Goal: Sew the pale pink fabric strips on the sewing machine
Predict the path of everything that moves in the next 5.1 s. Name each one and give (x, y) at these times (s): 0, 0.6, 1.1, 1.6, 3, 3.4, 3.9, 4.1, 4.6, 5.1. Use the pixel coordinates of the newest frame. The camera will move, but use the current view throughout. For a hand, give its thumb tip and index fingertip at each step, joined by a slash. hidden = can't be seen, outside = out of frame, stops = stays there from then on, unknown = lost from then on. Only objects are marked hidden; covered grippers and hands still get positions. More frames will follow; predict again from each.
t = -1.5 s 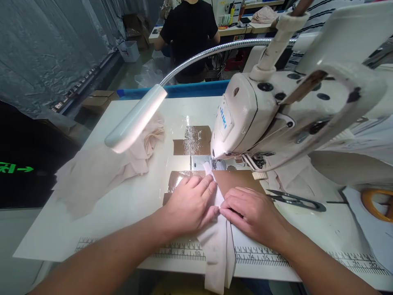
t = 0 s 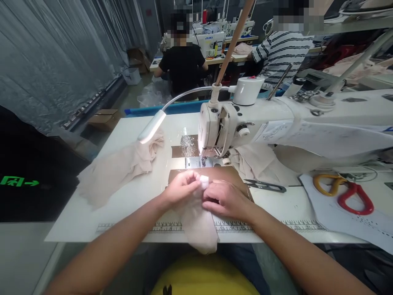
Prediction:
pale pink fabric piece: (199, 220) (187, 215) (181, 211) (180, 210) (179, 211) (179, 212) (179, 213) (179, 213) (178, 216) (167, 192)
black thread snips: (266, 186) (266, 186) (251, 183) (261, 184) hidden (215, 190) (210, 189) (223, 183) (254, 185) (254, 185)
left hand: (204, 181)/(200, 184) (204, 188)/(202, 190) (201, 183)/(201, 187) (199, 182)/(201, 186) (200, 181)/(203, 185) (199, 180)/(202, 184) (200, 183)/(204, 188) (200, 183)/(204, 187) (202, 187)/(200, 197) (169, 170)/(175, 171)
right hand: (205, 203)/(208, 204) (210, 185)/(211, 187) (260, 188)/(250, 180) (263, 185)/(257, 181) (206, 193)/(199, 178) (212, 189)/(209, 183) (207, 188)/(203, 183) (220, 181)/(217, 176) (206, 185)/(207, 192) (218, 189)/(220, 198)

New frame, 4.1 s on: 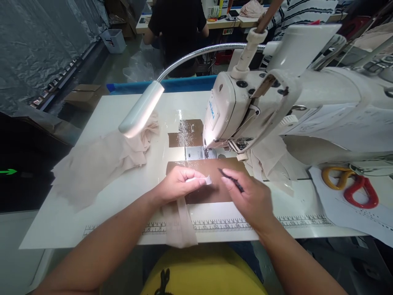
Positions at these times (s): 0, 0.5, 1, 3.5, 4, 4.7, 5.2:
pale pink fabric piece: (181, 216) (180, 220) (166, 193) (190, 127) (188, 131) stops
black thread snips: (232, 179) (266, 182) stops
left hand: (206, 181)/(209, 184) (209, 187)/(204, 196) (168, 167)/(174, 166) unknown
right hand: (228, 177)/(224, 171) (213, 184)/(213, 191) (228, 188)/(228, 198) (225, 167)/(215, 170) (226, 166)/(219, 171) (225, 168)/(215, 171) (220, 169)/(209, 168)

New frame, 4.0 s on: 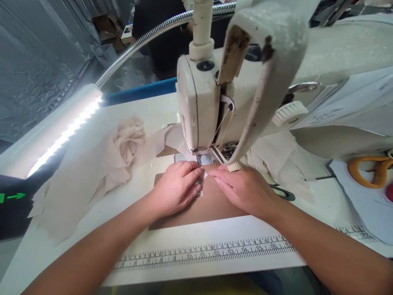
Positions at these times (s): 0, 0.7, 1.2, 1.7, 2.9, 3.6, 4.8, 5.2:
left hand: (200, 185)/(206, 173) (192, 190)/(203, 177) (192, 189)/(203, 177) (193, 182)/(200, 177) (193, 188)/(202, 179) (193, 183)/(201, 171) (188, 173)/(197, 161) (165, 159)/(168, 149)
right hand: (221, 175)/(214, 180) (220, 177)/(209, 182) (215, 178)/(202, 177) (217, 179)/(205, 181) (212, 178)/(204, 181) (212, 176)/(204, 178) (215, 175)/(199, 170) (206, 180)/(199, 171)

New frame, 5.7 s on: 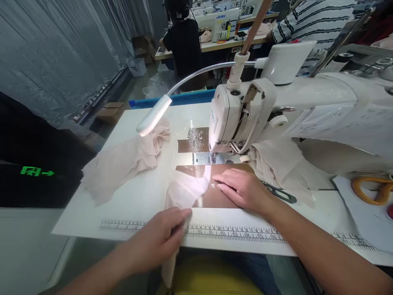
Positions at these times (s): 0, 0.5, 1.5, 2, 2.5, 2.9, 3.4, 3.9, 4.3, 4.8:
pale pink fabric piece: (183, 193) (195, 203) (216, 217) (217, 214) stops
left hand: (186, 226)/(193, 222) (233, 265)/(247, 252) (217, 187)/(219, 175) (218, 191)/(221, 180) (215, 189)/(218, 173) (216, 188)/(217, 174) (216, 186)/(214, 169) stops
right hand: (221, 184)/(213, 180) (225, 183)/(214, 183) (224, 201)/(229, 209) (222, 188)/(225, 195) (222, 187)/(225, 195) (222, 188)/(225, 195) (222, 187)/(227, 196) (222, 186)/(227, 196) (222, 184)/(225, 193) (222, 185)/(220, 189)

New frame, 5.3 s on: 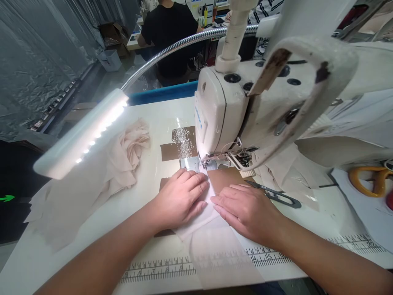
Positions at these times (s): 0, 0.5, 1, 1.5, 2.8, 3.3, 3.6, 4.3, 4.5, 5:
pale pink fabric piece: (214, 239) (214, 240) (214, 239) (215, 238) (218, 238) (217, 239) (217, 239) (217, 238) (217, 237) (214, 231)
left hand: (206, 202)/(211, 186) (205, 202)/(208, 187) (203, 197)/(211, 189) (201, 195)/(203, 195) (204, 197)/(208, 192) (202, 195)/(205, 190) (203, 195)/(209, 185) (202, 197)/(208, 182) (202, 196)/(207, 180) (197, 187)/(206, 173)
right hand: (218, 203)/(216, 204) (219, 201)/(218, 206) (220, 200)/(221, 206) (220, 201)/(223, 207) (220, 200)/(220, 203) (219, 200)/(220, 203) (219, 200)/(219, 202) (219, 198)/(219, 201) (219, 195)/(216, 196) (218, 191)/(211, 185)

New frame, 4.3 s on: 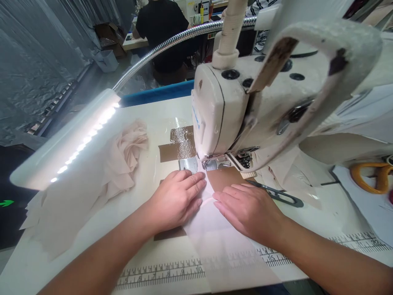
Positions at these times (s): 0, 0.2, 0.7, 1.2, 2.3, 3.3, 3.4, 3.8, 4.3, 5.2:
pale pink fabric piece: (219, 241) (219, 239) (216, 233) (218, 233) (216, 231) (167, 240) (165, 246) (160, 245) outside (163, 231)
left hand: (202, 199)/(208, 183) (202, 198)/(207, 180) (197, 188)/(206, 174) (196, 189)/(206, 184) (188, 179)/(198, 168) (130, 230)/(142, 233) (130, 253)/(147, 242) outside outside (187, 264)/(180, 212)
right hand: (219, 199)/(219, 202) (220, 196)/(216, 197) (219, 192)/(211, 185) (220, 194)/(212, 189) (217, 186)/(211, 184) (214, 198)/(205, 186) (213, 201)/(202, 189) (205, 206)/(204, 205) (234, 241)/(245, 255) (198, 238)/(205, 200)

